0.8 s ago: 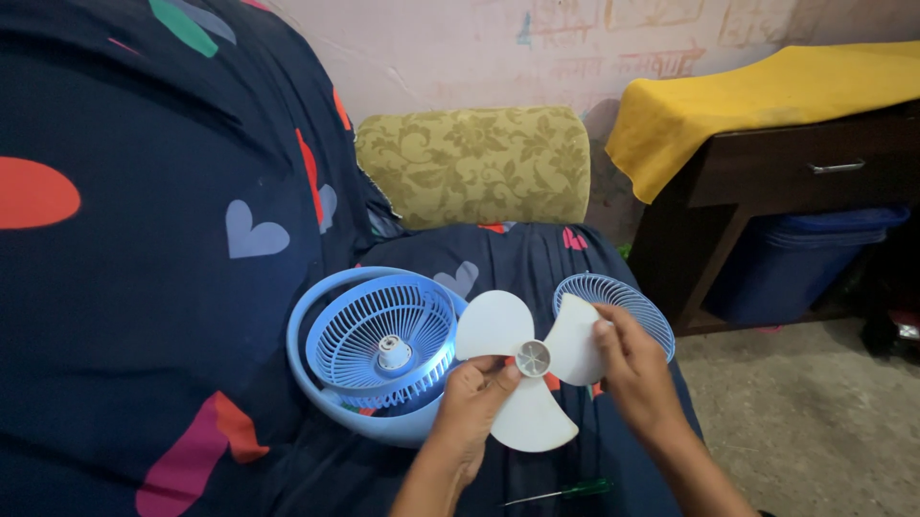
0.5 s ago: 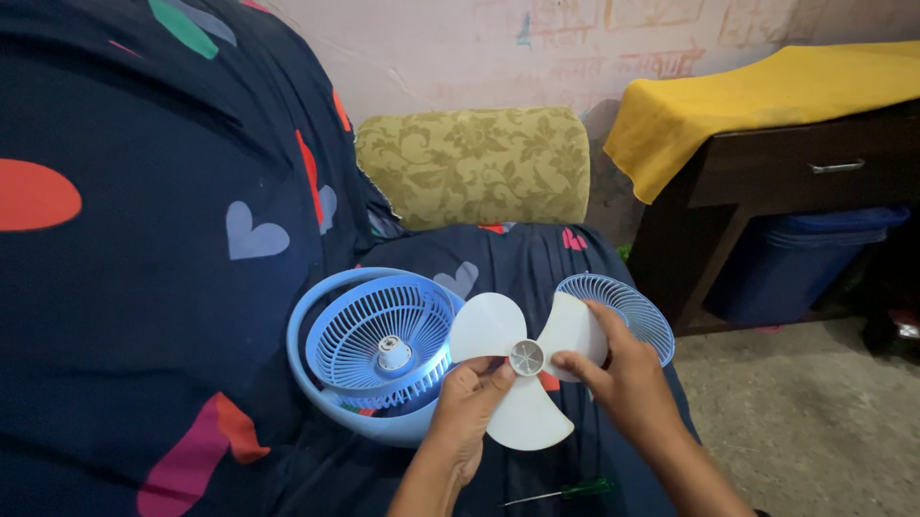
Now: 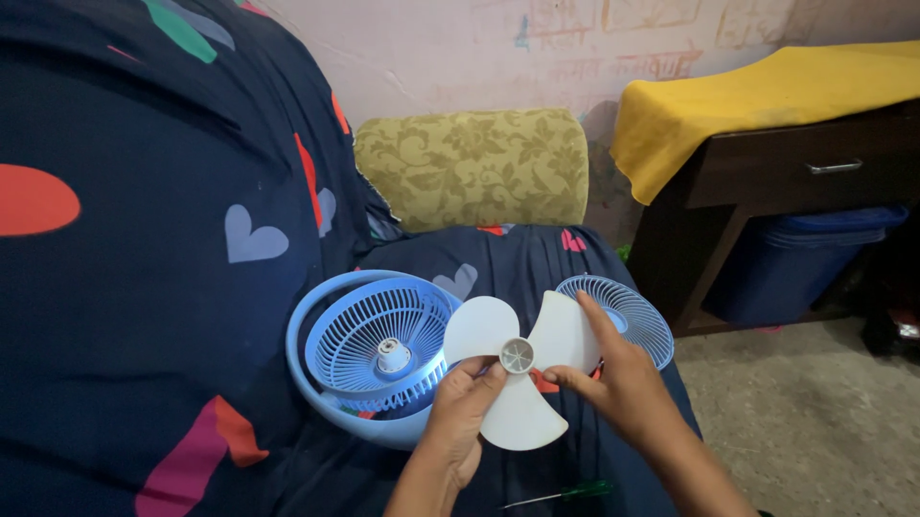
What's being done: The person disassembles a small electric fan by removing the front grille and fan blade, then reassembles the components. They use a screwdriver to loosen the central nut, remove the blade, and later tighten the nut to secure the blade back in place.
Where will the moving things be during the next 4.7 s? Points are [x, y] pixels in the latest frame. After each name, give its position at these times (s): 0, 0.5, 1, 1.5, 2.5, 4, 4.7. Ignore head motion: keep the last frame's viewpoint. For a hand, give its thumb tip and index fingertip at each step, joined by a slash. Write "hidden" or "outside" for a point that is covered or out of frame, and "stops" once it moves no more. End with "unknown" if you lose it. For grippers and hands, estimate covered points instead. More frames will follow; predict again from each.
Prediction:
white three-blade fan propeller: [516, 358] [519, 360] [512, 353] [529, 362] [545, 370] [535, 362] [519, 344]
left hand: [499, 365]/[514, 353] [505, 366]/[518, 356] [498, 362]/[509, 349] [516, 365]/[529, 360] [531, 375]/[540, 370] [523, 366]/[534, 363] [503, 355]/[513, 339]
right hand: [548, 373]/[582, 289] [580, 330]/[579, 307] [567, 350]/[581, 303] [556, 355]/[584, 303] [602, 320]/[604, 336] [577, 331]/[587, 317] [524, 399]/[541, 319]

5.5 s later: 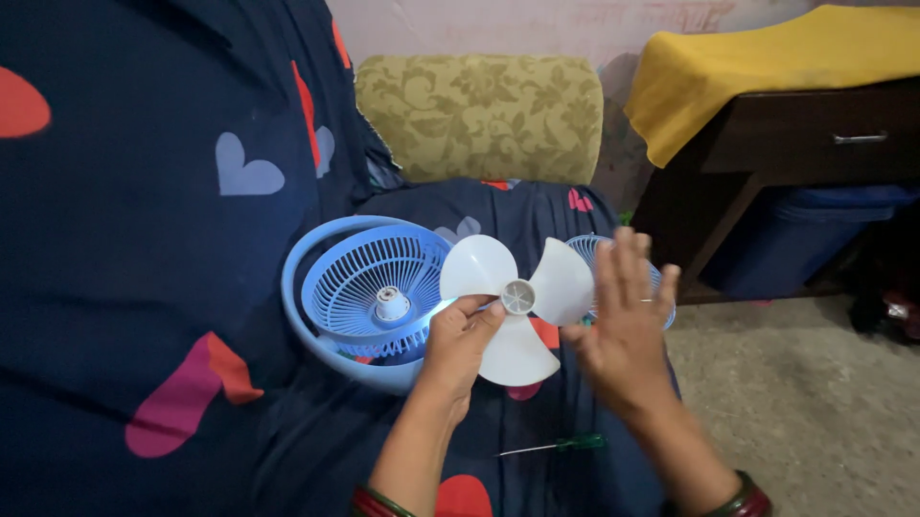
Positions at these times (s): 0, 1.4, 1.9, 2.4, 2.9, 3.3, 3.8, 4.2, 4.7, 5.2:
white three-blade fan propeller: [517, 299] [530, 264] [530, 301] [540, 315] [540, 313] [545, 316] [557, 328] stops
left hand: [503, 307]/[511, 295] [499, 294]/[499, 284] [505, 309]/[513, 295] [515, 322]/[526, 311] [512, 320]/[523, 309] [520, 322]/[530, 313] [530, 330]/[542, 323] stops
right hand: [563, 328]/[604, 252] [566, 306]/[553, 324] [566, 295]/[600, 257] [600, 288]/[608, 282] [574, 304]/[608, 287] [606, 281]/[615, 284] [618, 277]/[621, 301] [571, 304]/[621, 286] [582, 293]/[619, 287] [618, 276]/[620, 301]

